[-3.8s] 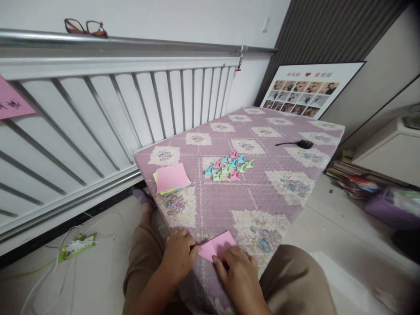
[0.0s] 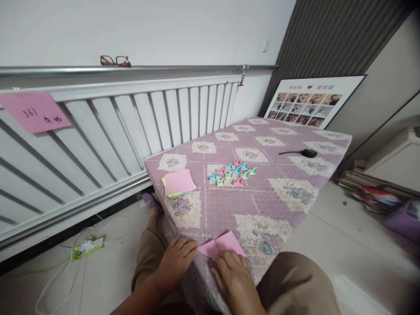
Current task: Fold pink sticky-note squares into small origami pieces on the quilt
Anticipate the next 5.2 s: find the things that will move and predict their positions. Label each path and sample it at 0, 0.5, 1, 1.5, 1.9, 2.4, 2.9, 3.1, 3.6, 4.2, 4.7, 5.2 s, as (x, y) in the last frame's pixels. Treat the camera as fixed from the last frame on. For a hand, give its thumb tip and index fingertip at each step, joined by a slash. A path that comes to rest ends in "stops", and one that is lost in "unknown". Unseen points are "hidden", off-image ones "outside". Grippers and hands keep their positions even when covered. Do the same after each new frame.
pink paper square: (222, 245) (224, 244) (222, 242) (218, 236) (224, 235) (222, 234) (221, 233) (221, 235) (223, 233) stops
left hand: (194, 256)/(200, 250) (207, 256)/(209, 253) (212, 250)/(213, 248) (202, 241)/(208, 234) (218, 253)/(221, 240) (218, 248)/(221, 247) (218, 249)/(222, 249) (210, 244)/(216, 242) (208, 232)/(208, 234) (209, 229)/(206, 231) stops
right hand: (216, 264)/(214, 263) (220, 258)/(217, 258) (221, 254)/(219, 261) (227, 233)/(227, 232) (230, 238)/(231, 231) (231, 240)/(228, 243) (226, 253)/(220, 242) (224, 252)/(221, 243) (225, 245)/(224, 248) (224, 239)/(225, 245) stops

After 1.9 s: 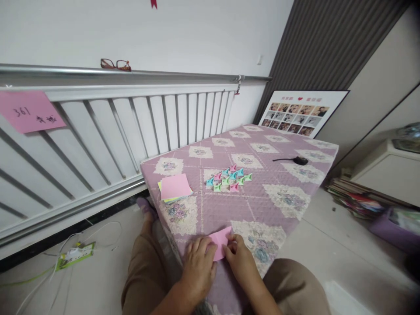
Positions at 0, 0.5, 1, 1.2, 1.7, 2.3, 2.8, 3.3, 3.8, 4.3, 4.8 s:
left hand: (214, 260)/(217, 247) (213, 256)/(217, 254) (214, 257)/(217, 256) (205, 251)/(212, 249) (203, 239)/(203, 240) (205, 236)/(201, 237) (205, 235)/(200, 236) (207, 233)/(200, 236) (208, 234)/(199, 235) (203, 234)/(204, 236) (209, 256)/(215, 245)
right hand: (226, 245)/(227, 238) (226, 247)/(224, 250) (221, 260)/(216, 249) (219, 260)/(216, 249) (220, 252)/(219, 255) (220, 245)/(220, 251) (220, 244)/(221, 251) (220, 245)/(222, 253) (221, 244)/(218, 243) stops

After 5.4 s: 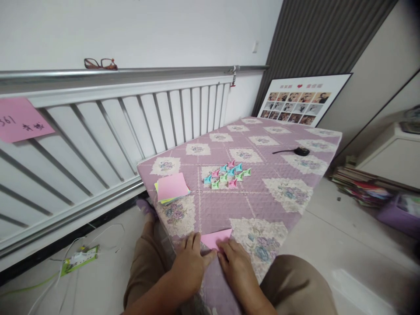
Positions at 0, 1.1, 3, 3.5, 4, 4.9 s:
pink paper square: (216, 238) (216, 241) hidden (233, 192) (246, 183) (250, 186)
left hand: (207, 265)/(212, 246) (202, 258)/(204, 240) unknown
right hand: (222, 251)/(217, 241) (228, 266)/(218, 258) unknown

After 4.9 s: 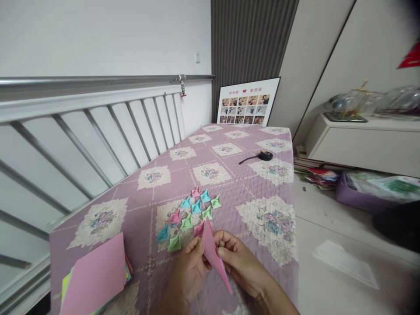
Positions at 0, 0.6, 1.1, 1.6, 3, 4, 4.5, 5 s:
pink paper square: (213, 251) (214, 251) (215, 245) (218, 244) (217, 258) (213, 262) (215, 267) (210, 275)
left hand: (205, 240)/(211, 242) (205, 240)/(211, 242) (206, 238)/(206, 252) (207, 239)/(211, 243) (205, 251)/(209, 239) (205, 252)/(210, 244) (205, 259)/(212, 250) (202, 264)/(212, 254)
right hand: (217, 250)/(215, 246) (216, 244)/(216, 246) (212, 246)/(216, 253) (215, 243)/(216, 246) (221, 249)/(216, 244) (217, 254)/(212, 244) (223, 260)/(215, 245) (219, 270)/(209, 255)

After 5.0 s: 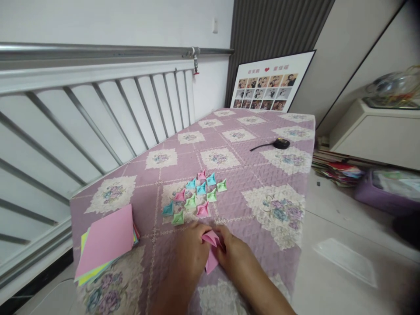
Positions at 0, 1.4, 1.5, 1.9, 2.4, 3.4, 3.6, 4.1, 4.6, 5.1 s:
pink paper square: (211, 249) (191, 275) (191, 275) (191, 274) (190, 274) (190, 276) (192, 277) (192, 270) (191, 271) (187, 271)
left hand: (204, 238)/(215, 231) (183, 266)/(192, 254) (181, 266)/(190, 254) (179, 270)/(187, 258) (179, 266)/(187, 256) (180, 273)/(191, 258) (185, 267)/(190, 250) (184, 256)/(190, 258) (188, 258)/(191, 260) (188, 258)/(192, 260)
right hand: (220, 245)/(212, 232) (204, 272)/(190, 249) (204, 271)/(189, 248) (202, 271)/(188, 248) (205, 271)/(189, 249) (201, 266)/(191, 259) (198, 263)/(193, 268) (201, 255)/(201, 251) (207, 260)/(197, 258) (197, 280)/(186, 270)

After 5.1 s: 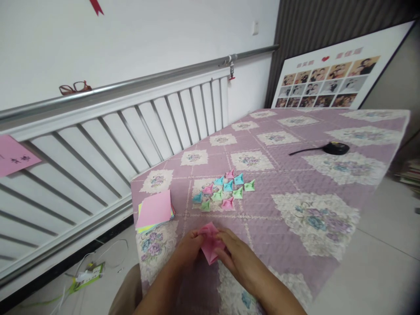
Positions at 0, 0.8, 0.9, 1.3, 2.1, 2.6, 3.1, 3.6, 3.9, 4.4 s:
pink paper square: (211, 242) (214, 233) (216, 232) (219, 231) (219, 230) (219, 230) (222, 233) stops
left hand: (212, 233)/(215, 238) (215, 248)/(220, 245) (220, 252)/(223, 243) (219, 248)/(218, 251) (216, 248)/(217, 254) (215, 247)/(214, 255) (218, 247)/(216, 253) (216, 241)/(214, 248) (211, 231)/(212, 235) (210, 229)/(211, 236)
right hand: (218, 249)/(210, 240) (219, 244)/(216, 245) (220, 242)/(218, 243) (221, 237)/(220, 239) (221, 236)/(221, 241) (220, 236)/(220, 241) (221, 233)/(219, 234) stops

